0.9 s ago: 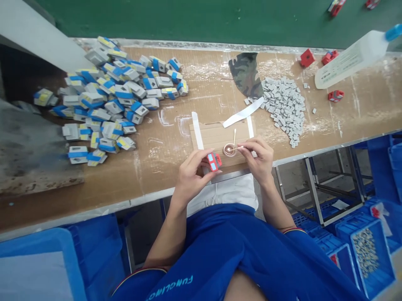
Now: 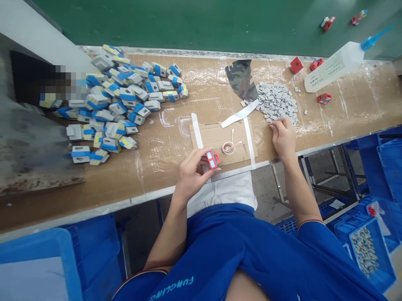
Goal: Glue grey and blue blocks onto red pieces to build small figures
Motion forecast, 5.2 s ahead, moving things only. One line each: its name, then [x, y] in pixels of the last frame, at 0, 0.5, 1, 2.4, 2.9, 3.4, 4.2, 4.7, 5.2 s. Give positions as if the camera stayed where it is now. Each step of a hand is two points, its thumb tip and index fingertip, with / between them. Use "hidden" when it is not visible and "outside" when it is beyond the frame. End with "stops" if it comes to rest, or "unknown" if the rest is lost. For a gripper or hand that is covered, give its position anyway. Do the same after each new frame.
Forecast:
red toy body with windows: [212, 160] [212, 161] [213, 164] [216, 167] [218, 168] [215, 170] [217, 171] [215, 168] [216, 172]
left hand: [221, 169]/[214, 150] [219, 169]/[214, 152] [222, 177]/[213, 154] [217, 170]/[219, 156] [217, 172]/[221, 159] [217, 176]/[222, 161] [220, 181]/[221, 166] [217, 176]/[219, 164] [218, 180]/[220, 167]
right hand: [273, 126]/[268, 127] [256, 141]/[250, 137] [259, 138]/[255, 137] [220, 164]/[219, 167] [220, 168]/[222, 170] [214, 172]/[224, 177] [221, 176]/[226, 183] [221, 172]/[225, 180] [222, 177]/[226, 184]

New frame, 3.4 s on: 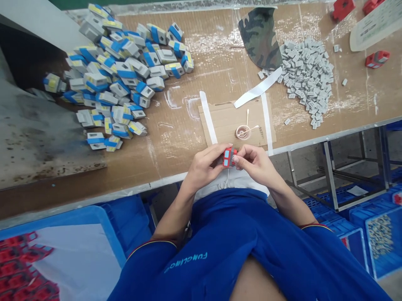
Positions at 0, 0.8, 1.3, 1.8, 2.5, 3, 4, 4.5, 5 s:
left hand: [231, 163]/[236, 148] [234, 169]/[235, 153] [230, 163]/[233, 150] [232, 167]/[234, 154] [228, 162]/[233, 147] [227, 163]/[232, 150] [227, 164]/[230, 151] [226, 161]/[227, 148] [226, 164]/[226, 149]
right hand: [228, 160]/[238, 164] [235, 163]/[241, 171] [235, 159]/[240, 168] [236, 165]/[240, 171] [234, 161]/[235, 166] [232, 162]/[236, 168] stops

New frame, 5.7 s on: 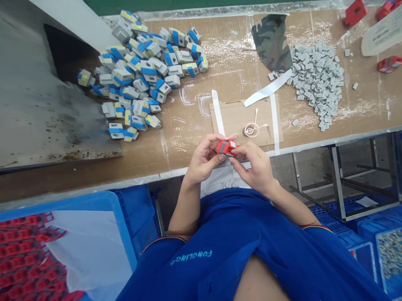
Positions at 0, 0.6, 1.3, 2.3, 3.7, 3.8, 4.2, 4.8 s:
red toy body with windows: [225, 148] [228, 153] [239, 151] [239, 150] stops
cotton swab: [259, 127] [259, 127] [259, 127] [260, 129] [261, 128] [261, 128] [261, 137] [255, 144]
small flat grey piece: [233, 145] [238, 145] [243, 146] [242, 145] stops
left hand: [228, 158]/[228, 142] [231, 161]/[234, 147] [239, 163]/[237, 145] [238, 157]/[238, 145] [239, 156]/[238, 144] [239, 157]/[238, 144] [241, 157]/[239, 144] [242, 157]/[238, 144]
right hand: [230, 158]/[229, 157] [235, 157]/[238, 166] [241, 158]/[243, 144] [261, 128]/[258, 131] [272, 124]/[266, 129] [272, 123]/[266, 128] [271, 134]/[268, 137] [263, 140]/[258, 145]

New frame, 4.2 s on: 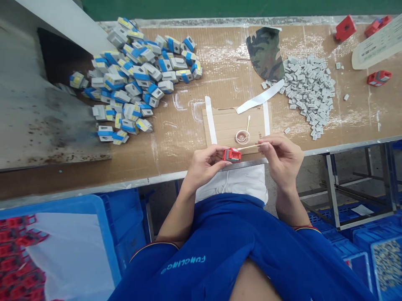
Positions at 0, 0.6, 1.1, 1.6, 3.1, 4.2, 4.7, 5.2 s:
cotton swab: [249, 146] [244, 152] [243, 152] [243, 150] [245, 156] [245, 156] [245, 159] [242, 159]
right hand: [261, 143]/[257, 146] [252, 148]/[248, 153] [249, 148]/[245, 152] [247, 150]/[244, 152] [247, 158]/[244, 162] [248, 158]/[245, 163] [247, 160]/[245, 164] [242, 161]/[239, 164]

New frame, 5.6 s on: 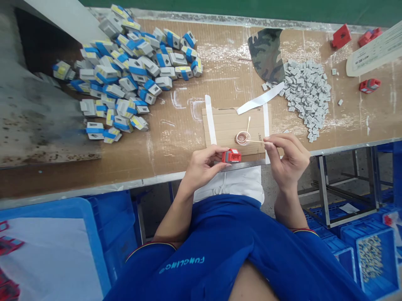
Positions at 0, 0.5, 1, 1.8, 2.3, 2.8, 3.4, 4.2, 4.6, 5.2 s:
red toy body with windows: [231, 156] [216, 160] [152, 176] [155, 168] [184, 165] [202, 164] [208, 161] [203, 156] [217, 172] [215, 177]
small flat grey piece: [234, 151] [217, 153] [155, 168] hidden hidden hidden hidden hidden hidden hidden
grey, blue and yellow head block: [139, 124] [139, 124] [139, 123] [175, 162] [213, 176] [223, 170] [219, 167] [212, 155] [219, 163] [215, 166]
left hand: [231, 166]/[230, 152] [217, 168]/[211, 155] [146, 186]/[150, 170] [148, 177]/[155, 155] [181, 176]/[187, 151] [201, 175]/[204, 154] [214, 175]/[212, 153] [205, 161]/[207, 145] [224, 184]/[215, 148] [222, 187]/[216, 154]
right hand: [265, 143]/[261, 144] [263, 154]/[276, 130] [138, 130]/[141, 118] [181, 174]/[176, 143] [212, 187]/[209, 165] [224, 172]/[222, 148] [220, 172]/[216, 155] [210, 168]/[212, 137] [217, 172]/[213, 147] [222, 177]/[215, 155]

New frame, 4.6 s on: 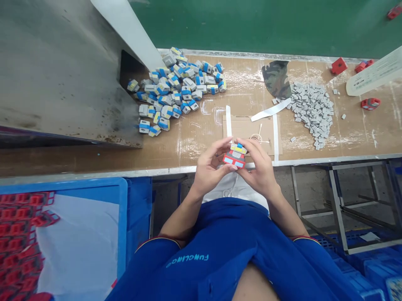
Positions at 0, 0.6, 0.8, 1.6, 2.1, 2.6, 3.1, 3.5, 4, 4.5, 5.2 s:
left hand: [239, 170]/[233, 142] [237, 171]/[234, 145] [236, 167]/[235, 144] [231, 172]/[229, 142] [228, 169]/[229, 145] [230, 173]/[227, 147] [233, 172]/[228, 147] [232, 168]/[231, 146] [237, 169]/[234, 144] [240, 172]/[238, 146] [235, 172]/[235, 148]
right hand: [232, 162]/[232, 139] [237, 165]/[235, 143] [239, 162]/[236, 142] [234, 168]/[234, 143] [229, 168]/[230, 147] [233, 169]/[232, 148] [235, 169]/[234, 148] [235, 170]/[236, 146] [241, 169]/[239, 144] [240, 168]/[242, 148] [236, 170]/[240, 150]

